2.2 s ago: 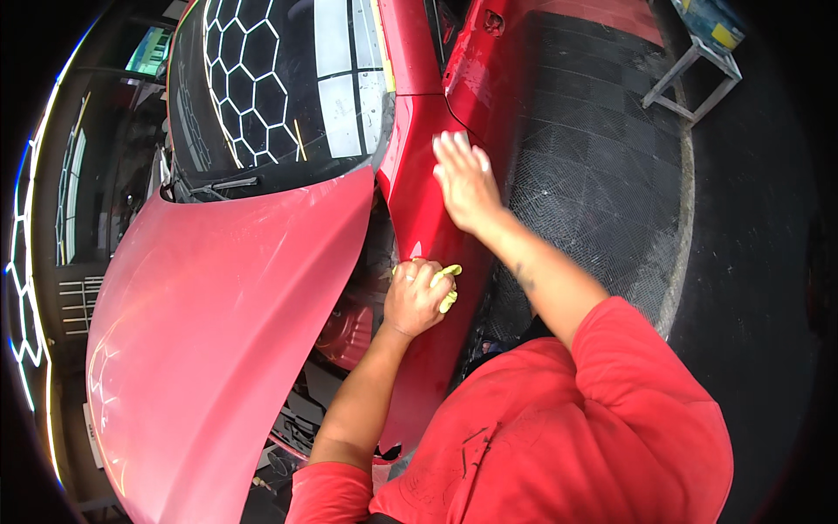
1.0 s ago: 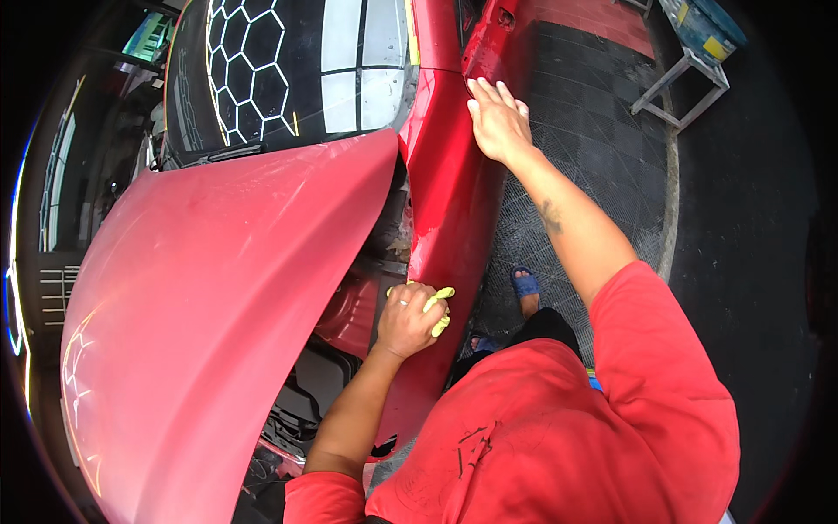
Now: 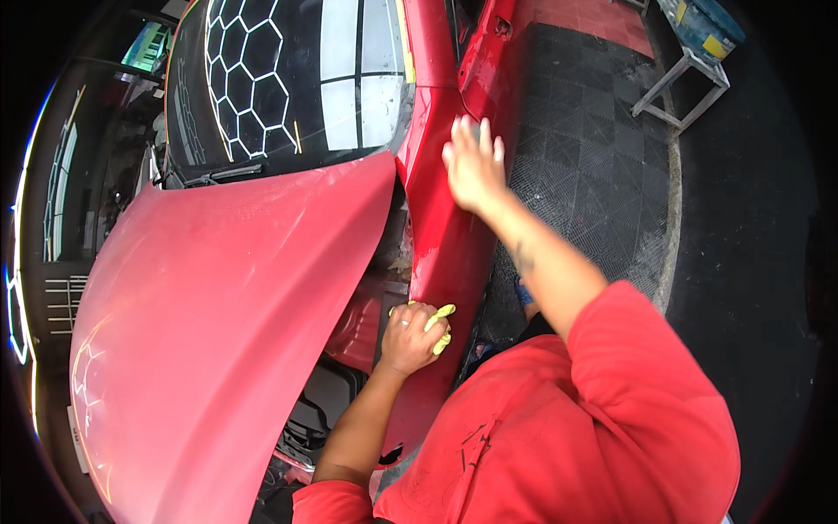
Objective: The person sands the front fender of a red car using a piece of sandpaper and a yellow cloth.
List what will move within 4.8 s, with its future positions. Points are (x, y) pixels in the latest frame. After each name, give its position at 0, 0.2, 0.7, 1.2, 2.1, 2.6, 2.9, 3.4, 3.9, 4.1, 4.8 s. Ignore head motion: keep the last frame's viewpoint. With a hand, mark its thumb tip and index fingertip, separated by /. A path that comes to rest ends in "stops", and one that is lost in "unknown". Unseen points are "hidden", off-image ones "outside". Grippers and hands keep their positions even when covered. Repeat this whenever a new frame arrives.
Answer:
gray sandpaper piece: (473, 132) (454, 169) (443, 210) (440, 214) (433, 186) (446, 128) (439, 126) (454, 99) (440, 129) (439, 121) (438, 97)
yellow cloth: (440, 327) (438, 329) (437, 325) (430, 341) (431, 344) stops
left hand: (442, 333)/(443, 324) (439, 334)/(441, 326) (435, 333)/(436, 327) (431, 347)/(432, 341) (434, 348)/(433, 340) stops
right hand: (446, 150)/(459, 121) (431, 199)/(439, 163) (432, 250)/(431, 215) (420, 242)/(425, 206) (420, 222)/(415, 182) (424, 143)/(444, 117) (420, 155)/(436, 121) (456, 113)/(456, 93) (426, 143)/(440, 118) (450, 109)/(462, 92) (425, 99)/(451, 89)

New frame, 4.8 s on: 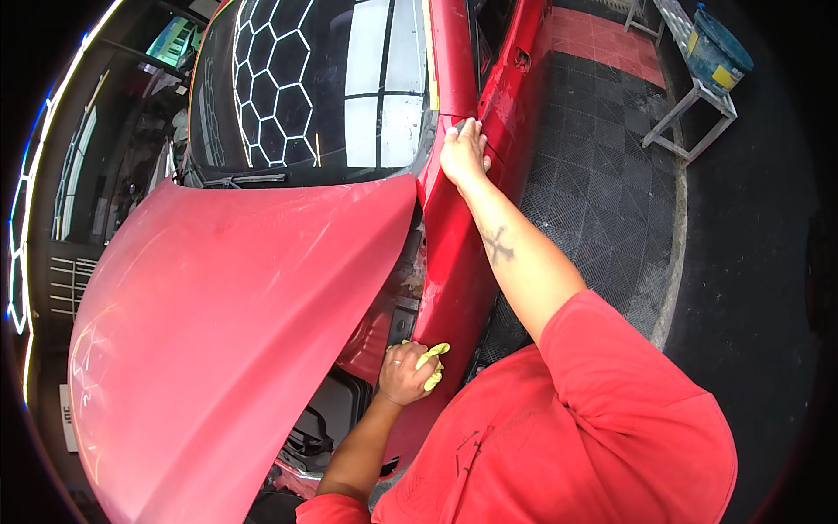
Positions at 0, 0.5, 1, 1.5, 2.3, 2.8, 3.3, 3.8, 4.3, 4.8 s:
gray sandpaper piece: (461, 126) (474, 138) hidden hidden (485, 146) (507, 142) (432, 206) (463, 134) (494, 138) (580, 254)
yellow cloth: (432, 364) (432, 366) (432, 366) (431, 366) (431, 367) (430, 370) (431, 364) (435, 364) (443, 321) (480, 162)
left hand: (438, 371)/(437, 361) (436, 373)/(436, 362) (436, 374)/(435, 363) (435, 374)/(434, 364) (435, 376)/(435, 364) (435, 377)/(434, 367) (435, 371)/(434, 359) (438, 370)/(437, 360) (449, 334)/(469, 318) (480, 151)/(482, 138)
right hand: (449, 127)/(474, 119) (458, 156)/(470, 135) (452, 144)/(474, 129) (455, 131)/(477, 122) (461, 162)/(476, 137) (508, 147)/(509, 128) (419, 227)/(445, 194) (448, 143)/(471, 123) (504, 146)/(490, 133) (592, 249)/(591, 243)

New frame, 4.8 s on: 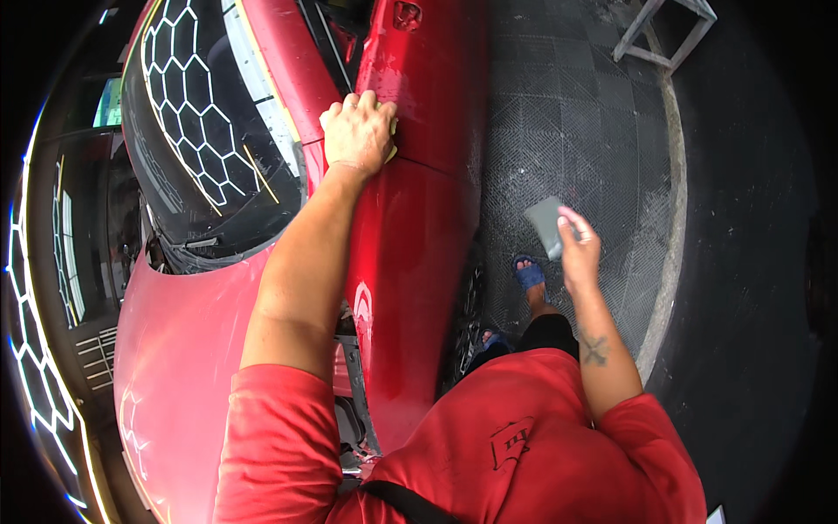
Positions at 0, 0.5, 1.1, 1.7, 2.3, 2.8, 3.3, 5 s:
gray sandpaper piece: (546, 224) (550, 185) (350, 196) (352, 282) (377, 334) (361, 279) (358, 297) (351, 151)
yellow cloth: (390, 151) (407, 292) (395, 384) (396, 381) (397, 376) (398, 376) (397, 380) (395, 383)
left hand: (387, 137)/(384, 121) (409, 288)/(401, 293) (401, 380)/(390, 389) (405, 378)/(394, 381) (406, 375)/(396, 374) (406, 374)/(395, 374) (404, 376)/(395, 377) (403, 381)/(397, 379)
right hand: (560, 218)/(559, 207) (552, 184)/(551, 181) (375, 216)/(359, 181) (363, 305)/(359, 268) (406, 340)/(371, 319) (378, 301)/(367, 264) (371, 315)/(359, 282) (342, 192)/(362, 150)

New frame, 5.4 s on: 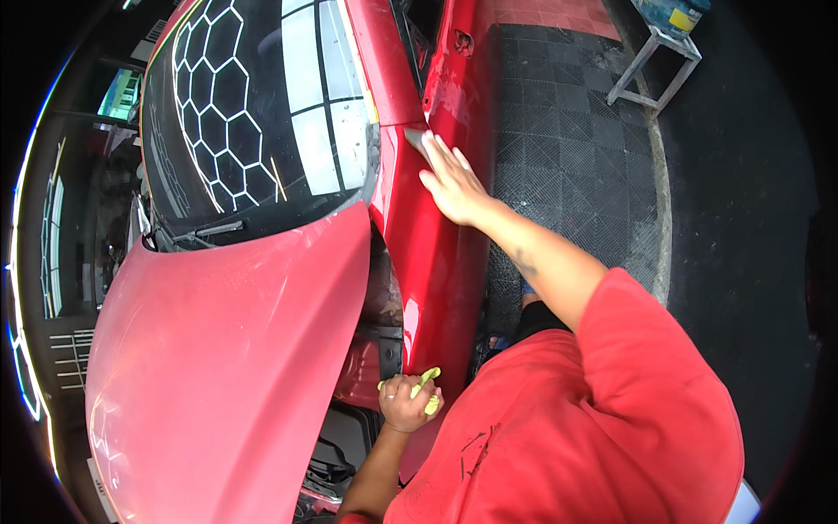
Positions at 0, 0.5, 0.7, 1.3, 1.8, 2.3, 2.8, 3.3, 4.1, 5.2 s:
gray sandpaper piece: (418, 141) (417, 138) (415, 128) (422, 122) (432, 167) (443, 171) (426, 141) (415, 158) (411, 210) (660, 129)
yellow cloth: (428, 389) (426, 394) (426, 392) (428, 392) (430, 386) (430, 385) (430, 388) (429, 392) (429, 384) (670, 157)
left hand: (435, 390)/(430, 384) (435, 396)/(429, 389) (437, 394)/(431, 386) (436, 393)/(430, 386) (439, 388)/(433, 379) (439, 383)/(432, 375) (439, 388)/(434, 379) (439, 392)/(432, 383) (439, 384)/(432, 374) (650, 124)/(647, 125)
right hand: (422, 173)/(426, 136) (423, 173)/(426, 132) (412, 167)/(424, 128) (428, 147)/(434, 119) (432, 188)/(439, 153) (440, 195)/(452, 161) (425, 165)/(434, 130) (418, 185)/(425, 147) (416, 243)/(424, 205) (662, 136)/(643, 132)

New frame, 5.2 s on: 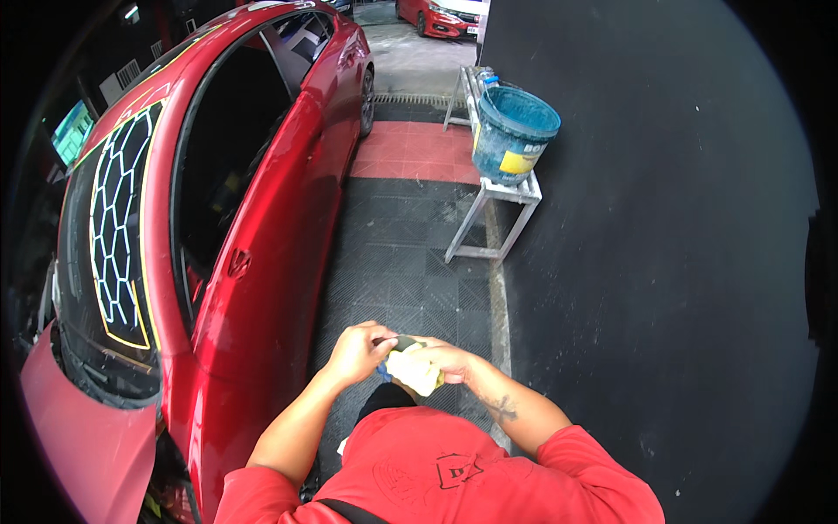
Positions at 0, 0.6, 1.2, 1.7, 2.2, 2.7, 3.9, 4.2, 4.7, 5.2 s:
gray sandpaper piece: (407, 342) (321, 255) (375, 368) (470, 396) (414, 426) (374, 477) (208, 435) (201, 461) (202, 456) (216, 457)
yellow cloth: (415, 371) (551, 139) hidden hidden (510, 65) (289, 255) (176, 407) (177, 411) (178, 405) (185, 412)
left hand: (392, 341)/(393, 340) (310, 257)/(314, 260) (381, 371)/(379, 375) (474, 393)/(471, 392) (414, 432)/(403, 434) (367, 492)/(367, 486) (200, 399)/(199, 434) (193, 445)/(202, 477) (190, 434)/(204, 470) (205, 433)/(217, 467)
right hand: (403, 352)/(389, 346) (562, 116)/(541, 122) (520, 170)/(509, 165) (483, 176)/(477, 169) (475, 95)/(466, 86) (267, 240)/(264, 266) (180, 394)/(170, 403) (183, 399)/(171, 407) (184, 391)/(174, 403) (198, 385)/(186, 397)

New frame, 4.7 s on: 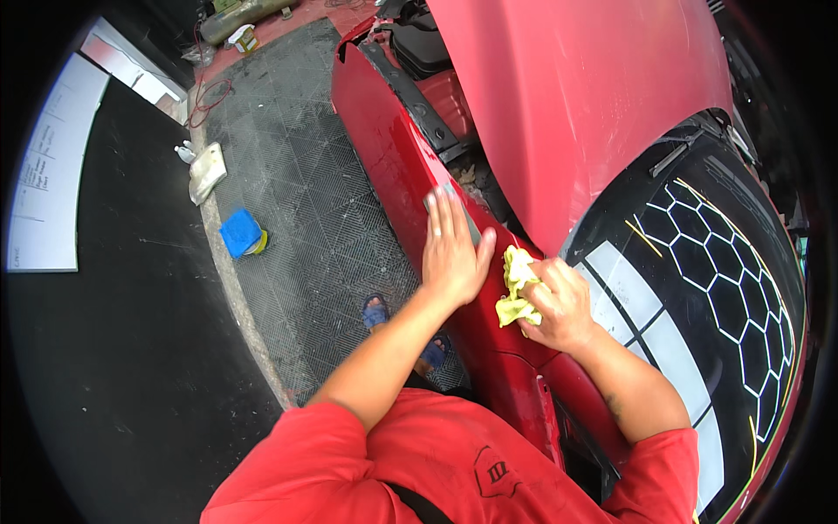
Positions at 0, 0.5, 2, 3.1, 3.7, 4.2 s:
gray sandpaper piece: (458, 216) (442, 227) hidden (337, 58) (378, 113) (365, 100)
yellow cloth: (517, 287) (506, 275) (418, 156) (415, 156) (419, 146) (400, 87)
left hand: (491, 233)/(446, 196) (473, 249)/(434, 212) (378, 58)/(349, 61) (372, 48)/(345, 51) (407, 130)/(388, 111) (409, 106)/(375, 91)
right hand: (520, 311)/(521, 294) (504, 335)/(514, 304) (414, 173)/(412, 150) (411, 176)/(408, 148) (415, 156)/(418, 138) (390, 92)/(403, 81)

